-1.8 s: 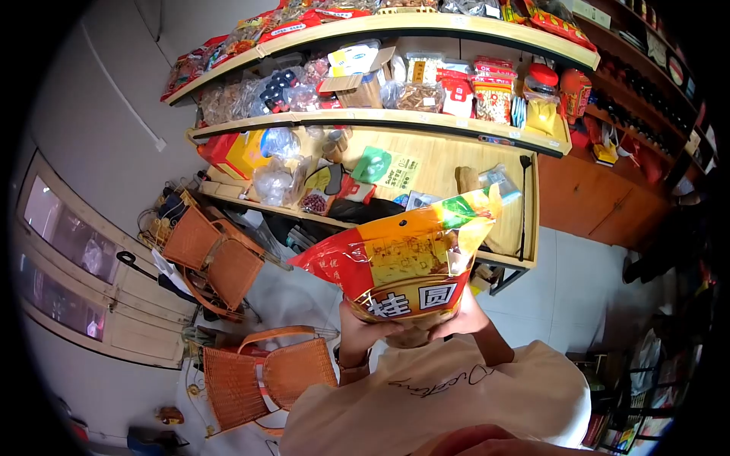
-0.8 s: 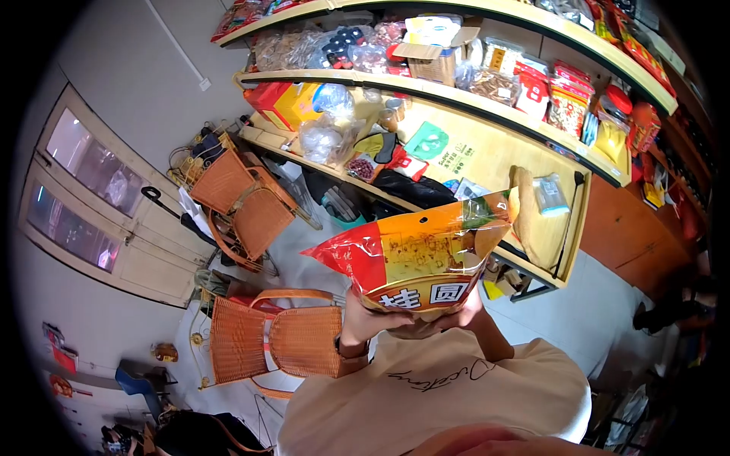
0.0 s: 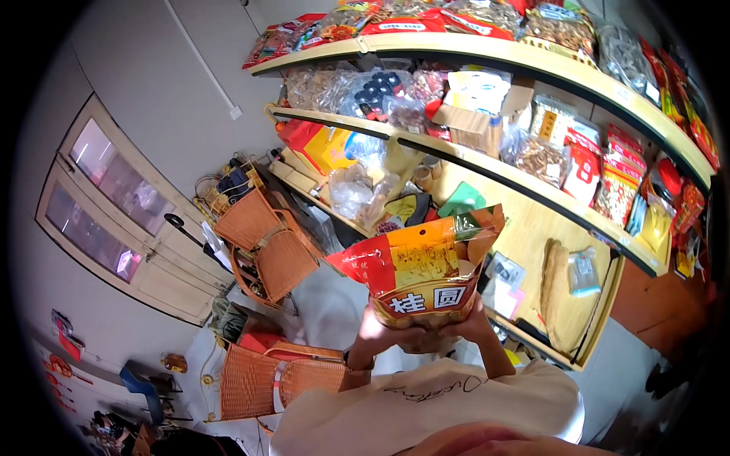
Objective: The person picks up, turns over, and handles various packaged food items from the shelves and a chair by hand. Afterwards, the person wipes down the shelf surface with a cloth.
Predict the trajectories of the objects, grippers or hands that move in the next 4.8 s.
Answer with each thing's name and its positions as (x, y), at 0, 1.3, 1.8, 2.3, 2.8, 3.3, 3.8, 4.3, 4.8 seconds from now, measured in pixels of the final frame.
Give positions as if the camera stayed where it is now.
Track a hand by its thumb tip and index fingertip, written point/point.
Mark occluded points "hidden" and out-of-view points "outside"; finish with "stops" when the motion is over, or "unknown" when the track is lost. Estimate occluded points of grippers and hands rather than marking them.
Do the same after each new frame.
red and yellow bag of dried longan: (424, 283) (306, 248) (345, 244) (384, 261) (356, 257) (326, 253) (409, 250) (496, 283) (528, 260)
left hand: (425, 333)/(411, 288) (295, 272)/(297, 262) (326, 271)/(330, 257) (370, 287)/(370, 272) (347, 280)/(346, 269) (319, 276)/(319, 268) (393, 259)/(398, 251) (484, 291)/(486, 286) (515, 275)/(506, 282)
right hand: (437, 332)/(451, 282) (301, 273)/(324, 244) (333, 277)/(363, 249) (375, 289)/(401, 259) (353, 282)/(372, 256) (319, 271)/(337, 246) (406, 265)/(422, 257) (499, 287)/(505, 294) (531, 279)/(534, 287)

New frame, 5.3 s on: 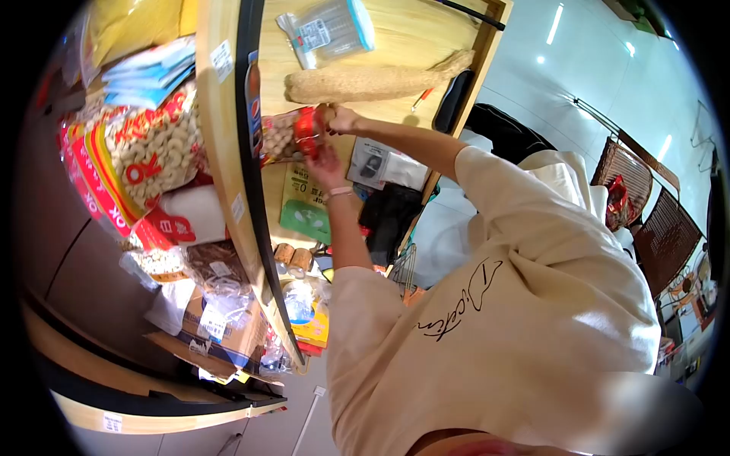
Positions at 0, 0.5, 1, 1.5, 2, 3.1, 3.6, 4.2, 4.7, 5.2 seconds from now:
red and yellow bag of dried longan: (287, 135) (290, 148) (294, 159) stops
long dried loofah: (374, 83) (374, 83) (351, 75) outside (369, 13) stops
clear plastic pack with blue strip: (327, 31) (327, 31) (327, 31) (327, 31) (327, 31) (365, 116) (390, 140) (387, 151) stops
left hand: (304, 154)/(313, 146) (301, 171)/(307, 163) (417, 201)/(415, 195) (428, 210)/(429, 207) (436, 211)/(437, 206) (453, 237)/(454, 229) (504, 247)/(505, 241) (582, 230)/(580, 223) (627, 198)/(624, 189) (610, 217)/(607, 210)
right hand: (327, 126)/(325, 116) (444, 137)/(443, 132) (405, 85)/(373, 81) (418, 21)/(388, 5) (379, 49)/(355, 34) (413, 118)/(385, 120) (433, 136)/(407, 143) (506, 156)/(483, 149) (522, 224)/(515, 219) (541, 252)/(538, 249)

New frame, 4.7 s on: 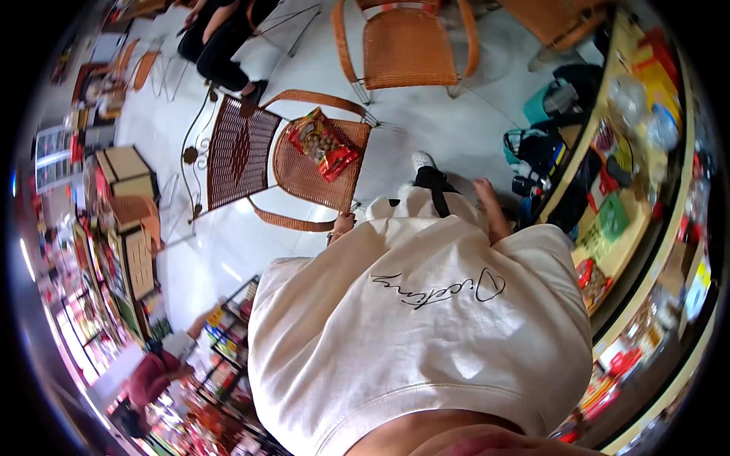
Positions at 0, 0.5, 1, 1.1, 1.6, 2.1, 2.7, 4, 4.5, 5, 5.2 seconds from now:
red and yellow bag of dried longan: (323, 145) (323, 145) (323, 145) (323, 145) (321, 144) (323, 155) (351, 108) (595, 259) (599, 261) (581, 310) (574, 309)
left hand: (354, 213)/(355, 215) (370, 191)/(372, 191) (355, 193)/(358, 194) (342, 187)/(346, 189) (308, 150)/(308, 151) (307, 162)/(317, 167) (349, 164)/(354, 148) (557, 275)/(578, 259) (587, 246)/(595, 244) (588, 298)/(587, 294) (579, 296)/(573, 294)
right hand: (473, 181)/(475, 179) (442, 132)/(443, 129) (416, 138)/(416, 134) (399, 140)/(399, 136) (327, 143)/(333, 130) (323, 163)/(331, 153) (388, 168)/(398, 144) (551, 331)/(581, 314) (575, 274)/(585, 277) (565, 310)/(567, 307) (566, 319)/(560, 315)

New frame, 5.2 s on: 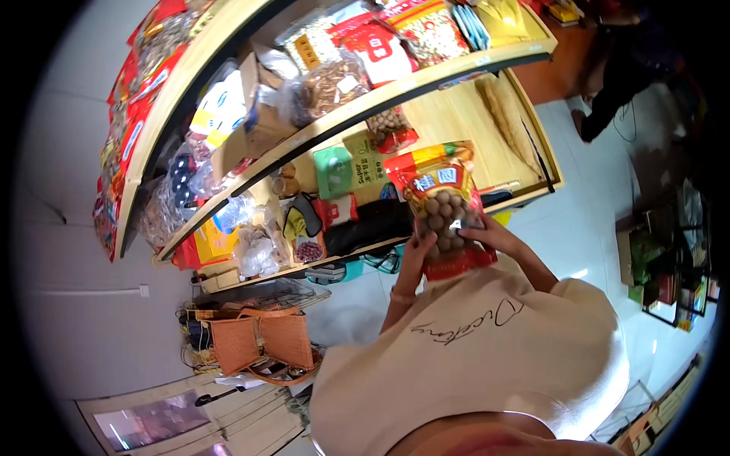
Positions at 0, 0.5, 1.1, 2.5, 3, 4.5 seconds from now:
red and yellow bag of dried longan: (441, 205) (464, 158) (439, 128) (416, 114) stops
left hand: (433, 237)/(437, 229) (448, 190)/(445, 186) (435, 230)/(434, 228) (451, 339)/(453, 337) (476, 322)/(474, 320) (546, 367)/(547, 363)
right hand: (464, 233)/(464, 217) (475, 170)/(471, 166) (442, 128)/(452, 122) (490, 235)/(489, 218) (538, 242)/(541, 240) (487, 381)/(484, 379)

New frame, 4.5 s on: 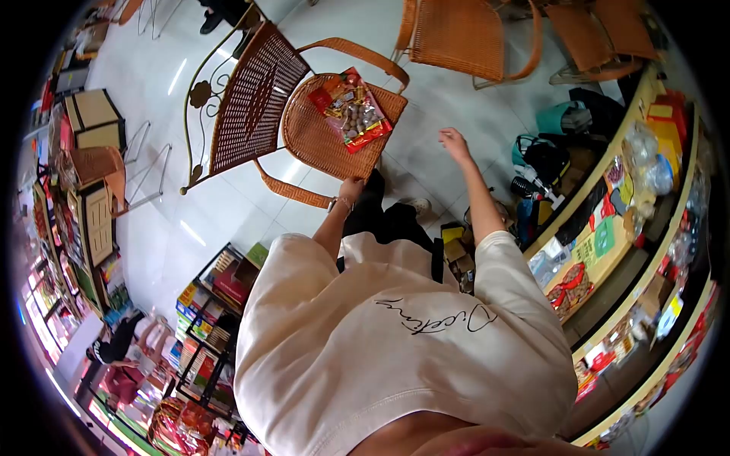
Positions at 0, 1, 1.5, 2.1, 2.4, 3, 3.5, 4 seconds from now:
red longan bag with fruit picture: (351, 111) (364, 117) (475, 139) (575, 352) (552, 386) (574, 383) (603, 371) (608, 378)
left hand: (362, 181)/(360, 181) (351, 134)/(352, 137) (433, 135)/(433, 134) (558, 328)/(562, 323) (541, 361)/(543, 358) (566, 354)/(568, 351) (597, 343)/(596, 340) (608, 348)/(603, 349)
right hand: (440, 133)/(440, 131) (370, 147)/(374, 141) (459, 158)/(461, 150) (555, 347)/(558, 338) (531, 379)/(531, 374) (554, 384)/(553, 378) (583, 372)/(582, 369) (582, 380)/(582, 372)

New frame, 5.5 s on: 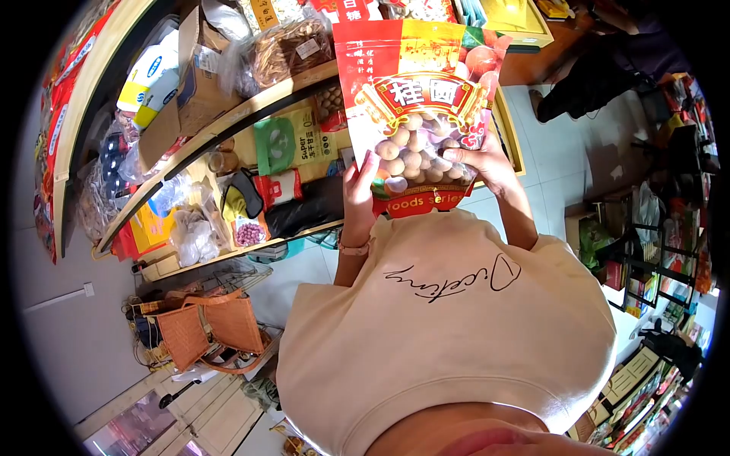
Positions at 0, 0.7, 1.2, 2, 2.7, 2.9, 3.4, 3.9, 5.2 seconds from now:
red longan bag with fruit picture: (419, 119) (421, 117) (436, 153) (444, 94) (436, 80) (428, 80) stops
left hand: (370, 154)/(385, 148) (375, 148)/(388, 148) (416, 199)/(414, 189) (426, 126)/(424, 124) (392, 249)/(394, 255) (371, 241)/(377, 244) (456, 219)/(454, 219) (479, 225)/(477, 226) (511, 335)/(511, 331)
right hand: (448, 154)/(446, 123) (444, 148)/(441, 126) (447, 172)/(447, 162) (453, 108)/(454, 106) (421, 85)/(414, 95) (426, 120)/(430, 128) (509, 155)/(508, 159) (526, 179)/(525, 178) (488, 263)/(486, 258)

